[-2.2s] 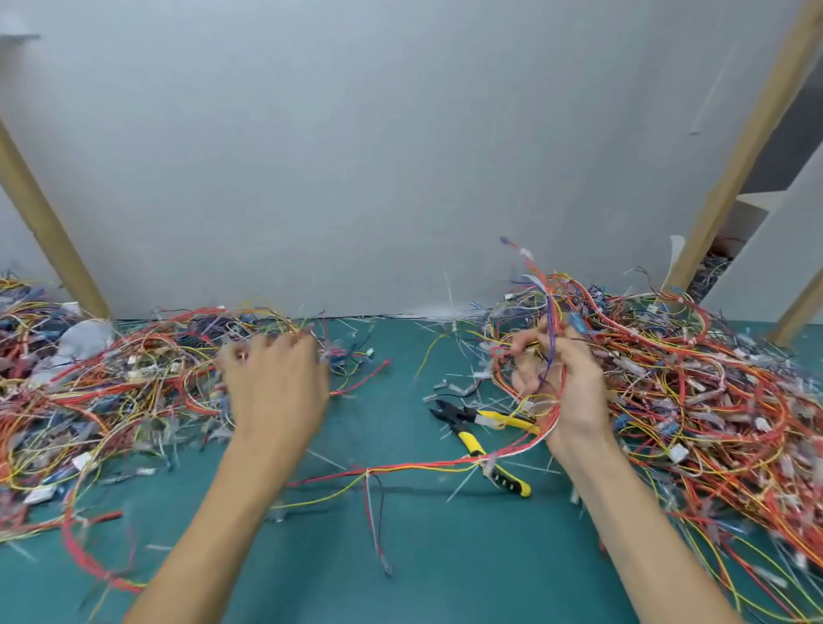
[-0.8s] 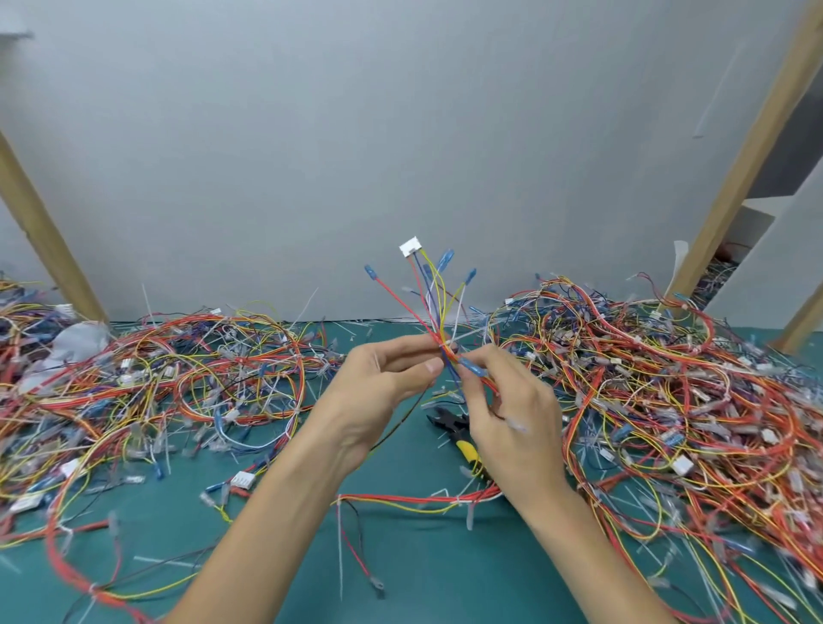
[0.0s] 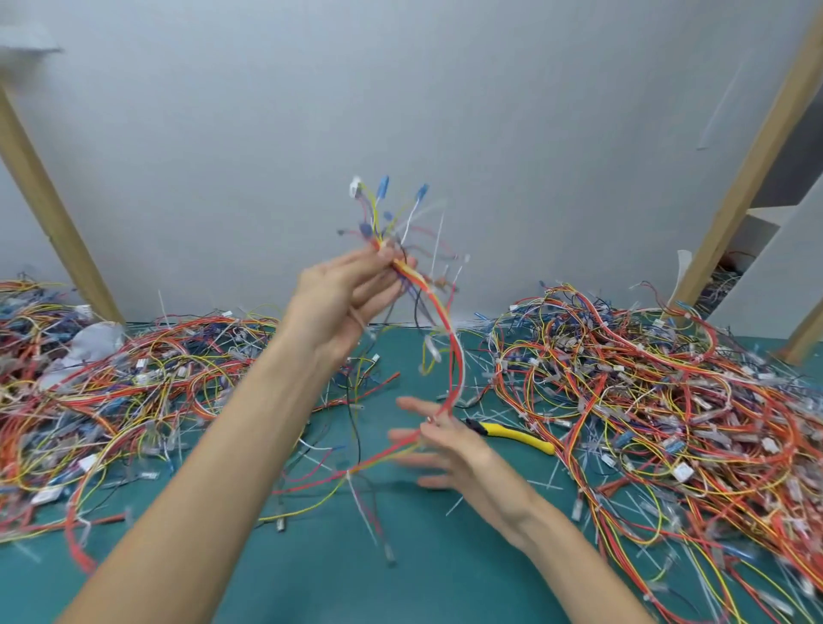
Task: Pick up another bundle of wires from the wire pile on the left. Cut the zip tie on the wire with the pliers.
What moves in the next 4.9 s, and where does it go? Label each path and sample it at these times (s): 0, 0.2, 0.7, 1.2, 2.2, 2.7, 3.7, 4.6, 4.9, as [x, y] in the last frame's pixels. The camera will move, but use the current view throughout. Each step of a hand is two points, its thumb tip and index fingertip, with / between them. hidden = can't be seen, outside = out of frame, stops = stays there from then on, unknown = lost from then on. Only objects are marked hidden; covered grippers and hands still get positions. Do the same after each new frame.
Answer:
multicolored wire bundle: [455, 347] [367, 303] [356, 504] [342, 499] [338, 502] [344, 505] [353, 497] [397, 488] [399, 487]
yellow-handled cutting pliers: [499, 432] [499, 432] [471, 441] [486, 437] [450, 437] [459, 435] [459, 429] [451, 454] [453, 447]
left hand: [395, 259]/[398, 252] [386, 158]/[396, 144] [389, 404]/[392, 394] [384, 403]/[387, 390] [381, 399]/[390, 384] [392, 402]/[389, 395] [397, 393]/[412, 404] [407, 409]/[398, 416] [412, 410]/[403, 418]
right hand: [417, 428]/[395, 407] [382, 451]/[351, 481] [468, 460]/[475, 447] [480, 445]/[504, 437] [450, 409]/[411, 435] [466, 405]/[419, 419] [468, 400]/[420, 407] [437, 423]/[407, 468] [442, 415]/[410, 460]

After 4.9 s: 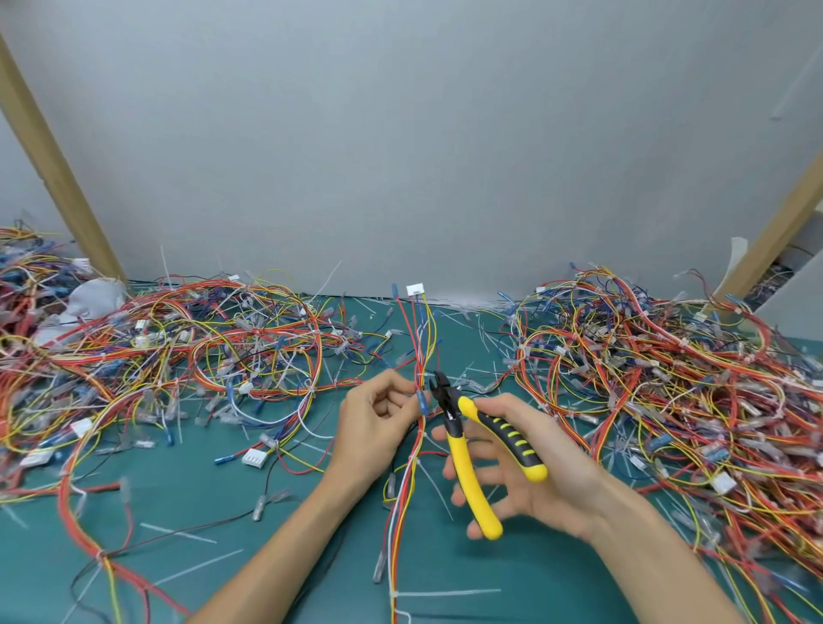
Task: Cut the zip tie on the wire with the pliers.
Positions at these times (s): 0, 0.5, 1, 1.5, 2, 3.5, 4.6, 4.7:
multicolored wire bundle: [410, 476] [409, 479] [412, 482] [408, 484] [367, 478] [369, 483] stops
yellow-handled cutting pliers: [476, 440] [468, 436] [466, 438] [464, 426] [461, 414] [471, 418] stops
right hand: [466, 404]/[426, 449] [457, 403]/[422, 441] [448, 413]/[428, 437] [447, 435]/[453, 441] [452, 436]/[459, 382] [456, 432]/[475, 428] [466, 443]/[495, 439] [465, 443]/[495, 441]

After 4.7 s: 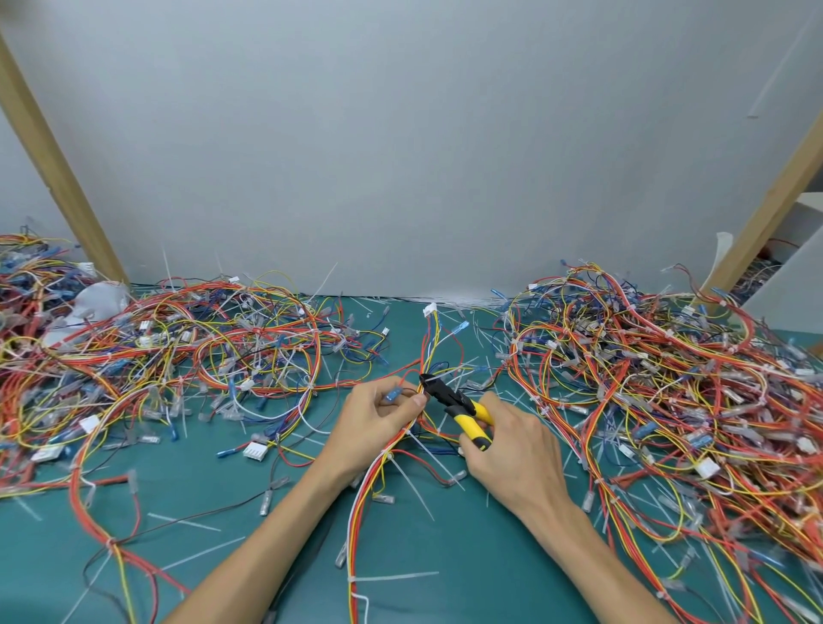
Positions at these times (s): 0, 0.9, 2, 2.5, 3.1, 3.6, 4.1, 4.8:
multicolored wire bundle: [366, 479] [377, 466] [370, 514] [363, 520] [362, 509] [344, 500] [366, 481] [363, 486]
yellow-handled cutting pliers: [463, 412] [541, 379] [520, 399] [520, 396] [530, 402] [527, 403] [513, 404] [519, 442]
left hand: [424, 397]/[425, 405] [419, 393]/[407, 370] [420, 446]/[416, 430] [417, 443]/[410, 435] [400, 417]/[405, 428] [392, 406]/[390, 435] [422, 393]/[428, 400] [421, 393]/[418, 409]
right hand: [460, 434]/[488, 432] [519, 388]/[520, 386] [499, 410]/[493, 422] [507, 406]/[485, 403] [520, 409]/[498, 413] [518, 409]/[495, 407] [505, 419]/[483, 408] [499, 434]/[485, 455]

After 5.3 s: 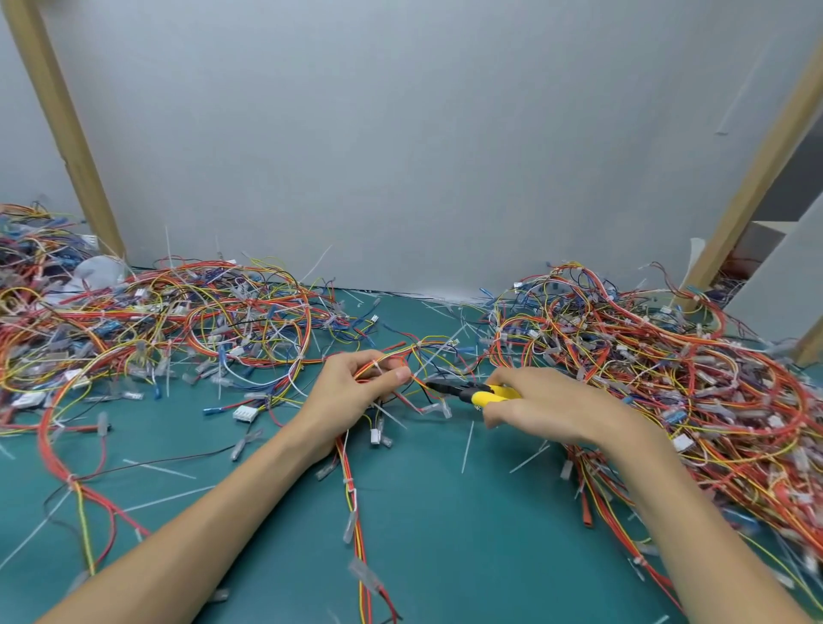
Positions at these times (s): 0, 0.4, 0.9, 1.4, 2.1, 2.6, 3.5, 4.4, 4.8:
yellow-handled cutting pliers: [482, 392] [473, 384] [466, 387] [446, 385] [456, 389] stops
left hand: [410, 370]/[406, 376] [405, 367]/[402, 373] [404, 367]/[399, 372] [400, 366]/[398, 371] [412, 386]/[408, 378] [412, 374]/[407, 377] [411, 387]/[408, 385] stops
right hand: [477, 415]/[489, 402] [470, 406]/[477, 377] [464, 413]/[475, 391] [440, 401]/[457, 398] [452, 407]/[464, 385] [452, 408]/[457, 395] [461, 412]/[467, 401] [470, 420]/[467, 399] [475, 424]/[475, 404]

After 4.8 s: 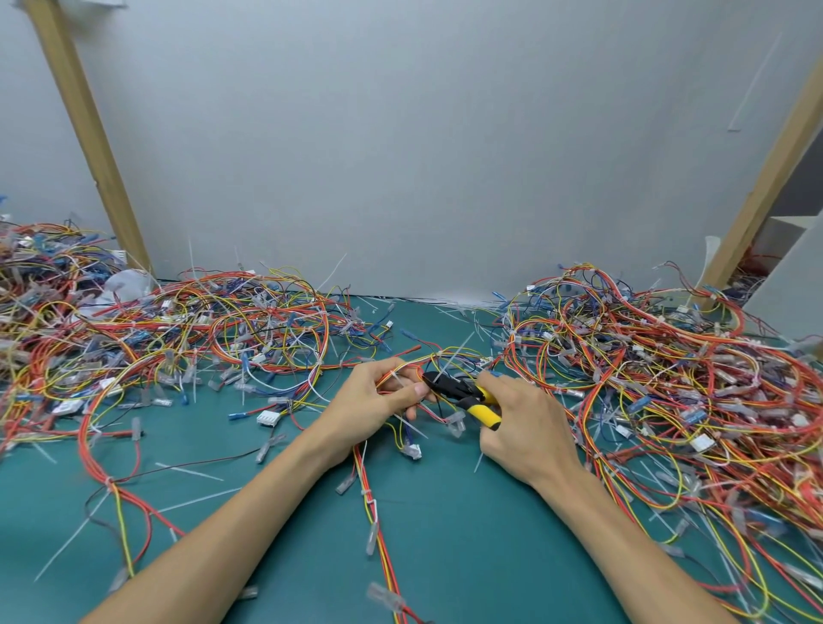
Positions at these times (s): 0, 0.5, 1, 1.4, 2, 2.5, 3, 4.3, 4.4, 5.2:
right hand: [492, 426]/[491, 406] [489, 426]/[484, 401] [488, 427]/[488, 408] [489, 426]/[490, 409] [487, 426]/[487, 413] [485, 421]/[489, 411] [477, 423]/[473, 393] [474, 412]/[491, 408] [472, 410]/[489, 405] [471, 414]/[496, 414]

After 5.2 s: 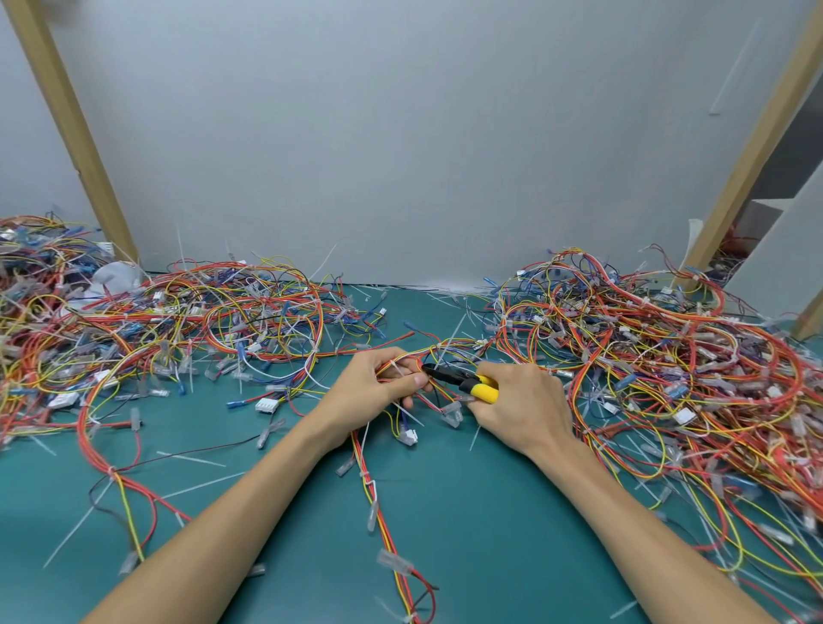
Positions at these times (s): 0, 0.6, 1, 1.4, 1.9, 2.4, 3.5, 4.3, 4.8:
multicolored wire bundle: [358, 445] [357, 443] [356, 442] [357, 441] [366, 447] [362, 442] [356, 437] [388, 404] [403, 408]
yellow-handled cutting pliers: [468, 382] [468, 381] [469, 383] [472, 381] [504, 360] [533, 351] [535, 361] [517, 352] [505, 351]
left hand: [423, 379]/[419, 380] [424, 378]/[419, 378] [423, 379]/[419, 378] [425, 378]/[421, 378] [409, 373]/[430, 369] [405, 377]/[410, 359] [418, 359]/[409, 387] [404, 341]/[396, 360] [401, 347]/[426, 365]
right hand: [465, 396]/[489, 395] [468, 395]/[489, 395] [467, 395]/[487, 393] [467, 392]/[490, 393] [489, 366]/[511, 382] [512, 338]/[515, 370] [510, 349]/[507, 369] [495, 369]/[488, 355] [476, 373]/[479, 355]

